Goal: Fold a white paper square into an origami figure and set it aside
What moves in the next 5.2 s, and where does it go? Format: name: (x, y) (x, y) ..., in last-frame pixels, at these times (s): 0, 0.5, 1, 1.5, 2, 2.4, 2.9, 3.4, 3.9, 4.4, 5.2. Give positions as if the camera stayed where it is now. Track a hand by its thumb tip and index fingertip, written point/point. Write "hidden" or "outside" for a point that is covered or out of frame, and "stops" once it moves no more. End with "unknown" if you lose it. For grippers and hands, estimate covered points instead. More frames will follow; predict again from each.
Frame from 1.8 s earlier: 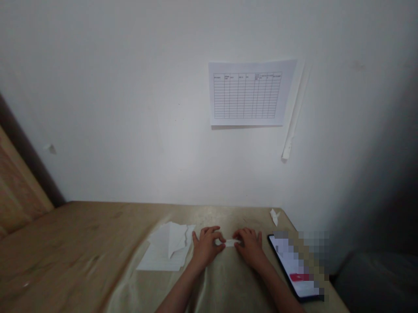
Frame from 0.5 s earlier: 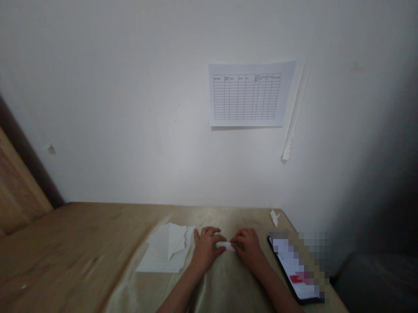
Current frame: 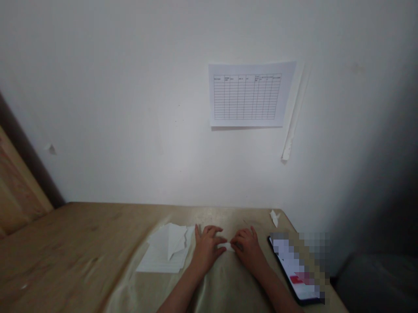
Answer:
small folded white origami paper: (229, 247) (228, 247) (231, 240) stops
left hand: (225, 250)/(229, 244) (224, 248)/(227, 248) (225, 242)/(225, 239) (225, 243)/(227, 241) (224, 242)/(226, 241) (223, 243)/(226, 240) (225, 242)/(226, 241) (224, 241)/(225, 241) (223, 242)/(224, 244) (226, 242)/(228, 242) (222, 243)/(226, 241)
right hand: (235, 244)/(230, 246) (234, 246)/(230, 248) (235, 239)/(235, 240) (234, 241)/(233, 242) (232, 242)/(232, 242) (233, 241)/(232, 241) (231, 240)/(232, 242) (231, 240)/(233, 243) (229, 241)/(232, 245) (231, 239)/(230, 242) (234, 239)/(234, 232)

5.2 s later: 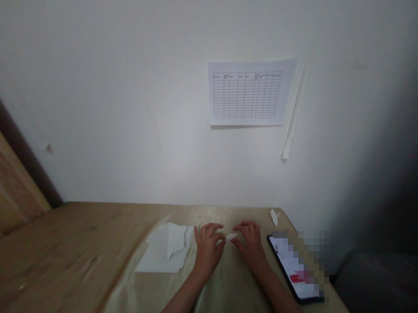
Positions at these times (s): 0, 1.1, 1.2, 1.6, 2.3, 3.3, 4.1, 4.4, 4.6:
right hand: (234, 239)/(234, 231) (230, 241)/(231, 243) (231, 241)/(231, 242) (230, 244)/(229, 241) (230, 245)/(233, 245) (235, 240)/(231, 233) (236, 239)/(237, 243) (238, 239)/(236, 242) (238, 236)/(240, 241)

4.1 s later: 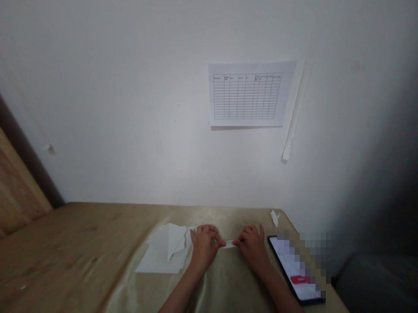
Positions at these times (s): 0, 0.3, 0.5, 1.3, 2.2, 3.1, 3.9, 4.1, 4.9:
small folded white origami paper: (229, 244) (229, 243) (229, 242) (234, 238) stops
right hand: (236, 240)/(237, 244) (238, 240)/(236, 243) (239, 237)/(240, 242) (236, 240)/(234, 235) (232, 243)/(232, 244) (231, 243)/(233, 246) (229, 242)/(231, 245) (229, 242)/(230, 246) (231, 241)/(233, 241)

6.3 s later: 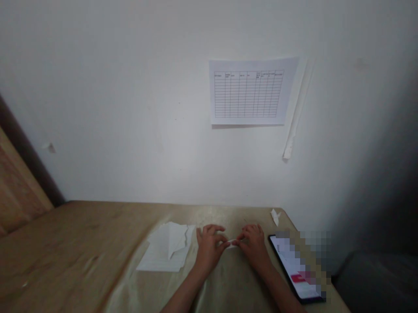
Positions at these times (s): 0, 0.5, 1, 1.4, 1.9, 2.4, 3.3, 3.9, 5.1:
small folded white origami paper: (232, 243) (232, 242) (232, 241) (232, 241) (233, 243) (232, 232) (234, 232) (230, 236) (230, 240)
left hand: (229, 244)/(229, 244) (227, 242)/(228, 243) (227, 241)/(228, 242) (228, 242)/(228, 243) (227, 245)/(227, 245) (220, 237)/(223, 238) (229, 244)/(230, 244) (229, 241)/(229, 239) (227, 240)/(229, 242)
right hand: (235, 239)/(236, 241) (239, 238)/(239, 241) (243, 235)/(241, 239) (234, 239)/(234, 239) (240, 238)/(238, 242) (240, 232)/(242, 228) (235, 235)/(236, 235) (232, 239)/(232, 238) (233, 239)/(234, 239)

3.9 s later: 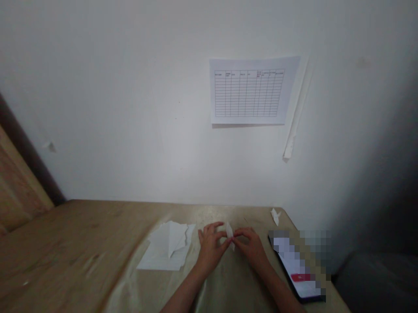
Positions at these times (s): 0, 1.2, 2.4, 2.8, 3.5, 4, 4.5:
small folded white origami paper: (231, 236) (231, 240) (230, 246) stops
left hand: (230, 240)/(230, 238) (227, 239)/(229, 241) (226, 243)/(228, 241) (226, 245)/(227, 239) (229, 257)/(226, 239) (229, 258)/(227, 241) (230, 251)/(230, 240)
right hand: (232, 239)/(233, 237) (233, 238)/(234, 239) (232, 242)/(227, 240) (231, 243)/(228, 240) (232, 257)/(230, 240) (233, 259)/(230, 242) (235, 249)/(231, 243)

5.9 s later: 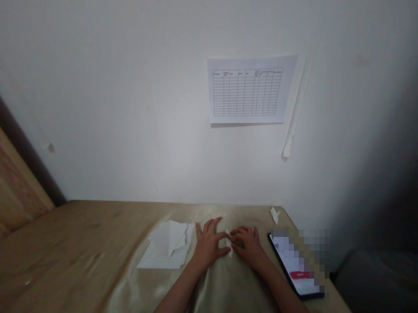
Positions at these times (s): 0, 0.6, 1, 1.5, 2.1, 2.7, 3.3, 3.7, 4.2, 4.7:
left hand: (228, 252)/(230, 236) (229, 253)/(229, 233) (228, 238)/(228, 230) (229, 240)/(228, 231) (233, 255)/(228, 230) (237, 263)/(230, 232) (231, 263)/(229, 236) (230, 256)/(230, 245) (230, 249)/(229, 246) (230, 246)/(229, 245)

